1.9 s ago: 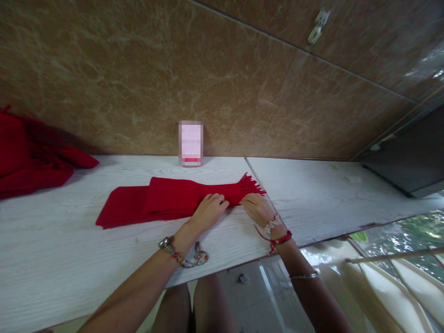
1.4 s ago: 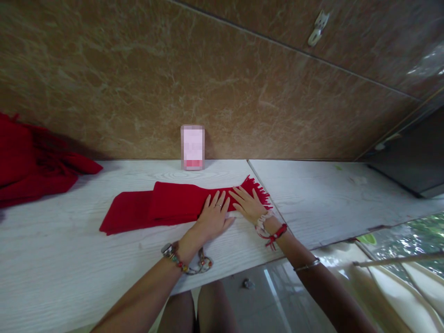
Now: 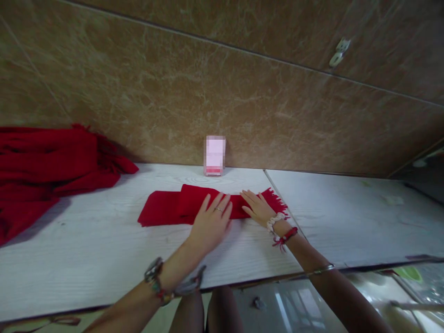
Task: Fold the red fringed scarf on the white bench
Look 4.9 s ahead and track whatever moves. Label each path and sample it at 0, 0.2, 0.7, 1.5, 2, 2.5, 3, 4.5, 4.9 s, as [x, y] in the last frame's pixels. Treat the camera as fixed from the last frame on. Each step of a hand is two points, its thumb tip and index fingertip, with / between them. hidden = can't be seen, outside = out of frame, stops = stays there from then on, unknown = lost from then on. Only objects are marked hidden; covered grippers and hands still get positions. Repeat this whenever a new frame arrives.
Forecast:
red fringed scarf: [207, 202] [215, 205] [247, 207] [262, 207] [262, 210] [263, 210] [264, 210] [228, 212] [226, 210]
left hand: [231, 218]/[231, 203] [182, 197]/[179, 188] [206, 204]/[208, 194] [203, 196]/[206, 196] [207, 197]/[208, 197] [212, 203]/[217, 205] [205, 201]/[210, 189] [99, 204]/[99, 196] [90, 230]/[108, 208]
right hand: [242, 207]/[238, 195] [243, 207]/[238, 196] [275, 211]/[267, 201] [235, 216]/[227, 199] [234, 216]/[227, 200] [234, 215]/[228, 198] [241, 214]/[236, 194] [247, 214]/[241, 198] [198, 226]/[189, 211]

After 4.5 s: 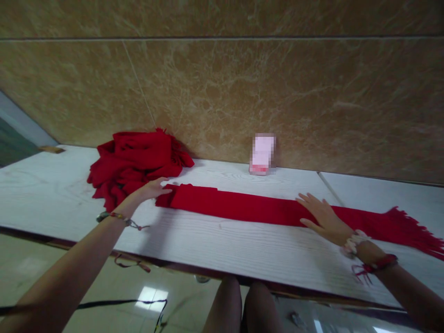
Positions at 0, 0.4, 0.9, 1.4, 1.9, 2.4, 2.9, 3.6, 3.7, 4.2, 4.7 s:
red fringed scarf: [281, 212] [278, 210] [279, 209] [280, 206] [276, 206] [267, 205] [265, 205] stops
left hand: [173, 189]/[171, 182] [167, 207]/[176, 193] [174, 199]/[177, 200] [179, 196]/[186, 186] [161, 192]/[171, 178] [143, 190]/[150, 177] [151, 193]/[169, 185] [164, 195]/[176, 189] [166, 191]/[175, 183] [166, 189]/[174, 182] [166, 193]/[175, 186]
right hand: [298, 218]/[291, 199] [246, 220]/[237, 204] [255, 221]/[245, 206] [275, 218]/[265, 203] [275, 218]/[265, 203] [275, 218]/[265, 203] [276, 216]/[265, 204] [260, 212]/[251, 206] [259, 212]/[249, 205] [266, 211]/[248, 205] [264, 209]/[246, 207]

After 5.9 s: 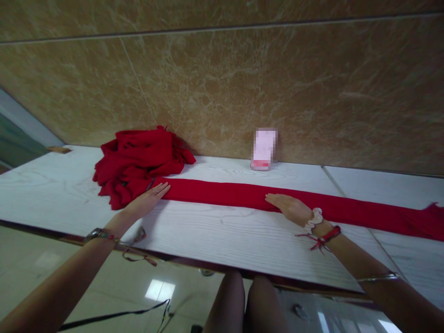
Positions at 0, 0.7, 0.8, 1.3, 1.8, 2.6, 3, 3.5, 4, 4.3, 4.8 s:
left hand: [154, 197]/[172, 187] [166, 195]/[171, 192] [160, 195]/[167, 192] [154, 195]/[156, 200] [167, 195]/[173, 188] [204, 196]/[209, 185] [222, 191]/[224, 182] [262, 212]/[266, 198] [255, 204]/[264, 203] [254, 203]/[261, 203] [260, 213]/[269, 204]
right hand: [279, 203]/[263, 201] [216, 203]/[213, 199] [216, 203]/[214, 203] [215, 198]/[212, 200] [215, 204]/[212, 202] [231, 204]/[230, 191] [288, 207]/[286, 195] [287, 211]/[281, 204] [303, 210]/[288, 204] [303, 207]/[292, 205] [297, 214]/[288, 209]

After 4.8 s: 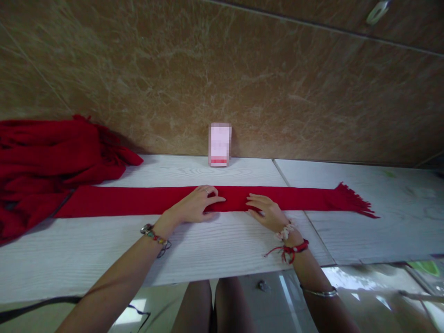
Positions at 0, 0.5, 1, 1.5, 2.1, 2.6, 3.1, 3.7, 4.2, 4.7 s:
left hand: [215, 214]/[225, 203] [218, 220]/[227, 209] [258, 204]/[265, 197] [261, 211]/[271, 207] [278, 210]/[286, 204] [280, 216]/[289, 212] [280, 218]/[287, 209] [280, 217]/[287, 209] [280, 218]/[286, 210] [246, 223]/[256, 209]
right hand: [250, 209]/[243, 205] [255, 200]/[249, 188] [274, 211]/[270, 198] [291, 208]/[279, 203] [306, 205]/[299, 196] [337, 200]/[332, 191] [339, 200]/[327, 191] [330, 199]/[320, 190] [300, 196]/[293, 186] [293, 198]/[285, 189]

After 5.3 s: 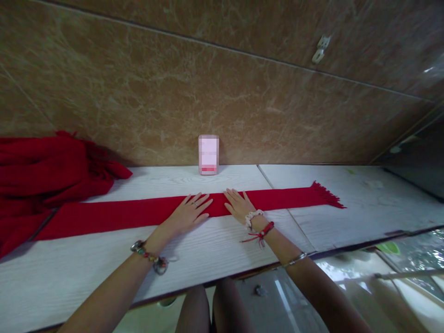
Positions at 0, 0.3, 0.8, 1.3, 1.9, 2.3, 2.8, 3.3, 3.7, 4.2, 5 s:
left hand: [209, 215]/[212, 201] [208, 214]/[212, 203] [253, 209]/[253, 198] [256, 212]/[256, 202] [201, 207]/[203, 196] [117, 214]/[116, 202] [98, 218]/[104, 205] [93, 219]/[104, 208] [127, 223]/[136, 214] [125, 222]/[136, 218] [115, 225]/[131, 223]
right hand: [224, 205]/[222, 193] [278, 196]/[269, 189] [264, 201]/[258, 192] [310, 195]/[306, 189] [260, 201]/[253, 192] [240, 199]/[235, 190] [173, 213]/[168, 202] [170, 215]/[166, 207] [168, 220]/[165, 215] [170, 218]/[169, 220] [172, 215]/[165, 217]

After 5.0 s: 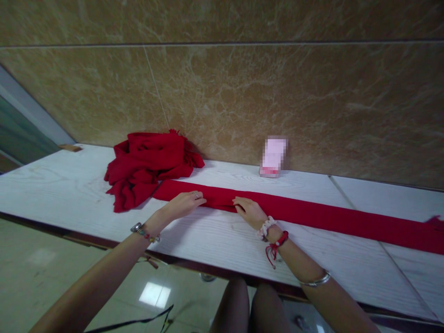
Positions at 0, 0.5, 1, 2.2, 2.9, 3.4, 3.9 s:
left hand: [196, 202]/[204, 203] [205, 202]/[212, 195] [186, 193]/[186, 182] [230, 186]/[227, 182] [290, 216]/[292, 205] stops
right hand: [236, 206]/[229, 206] [231, 213]/[225, 201] [230, 213]/[225, 200] [325, 215]/[320, 203] unknown

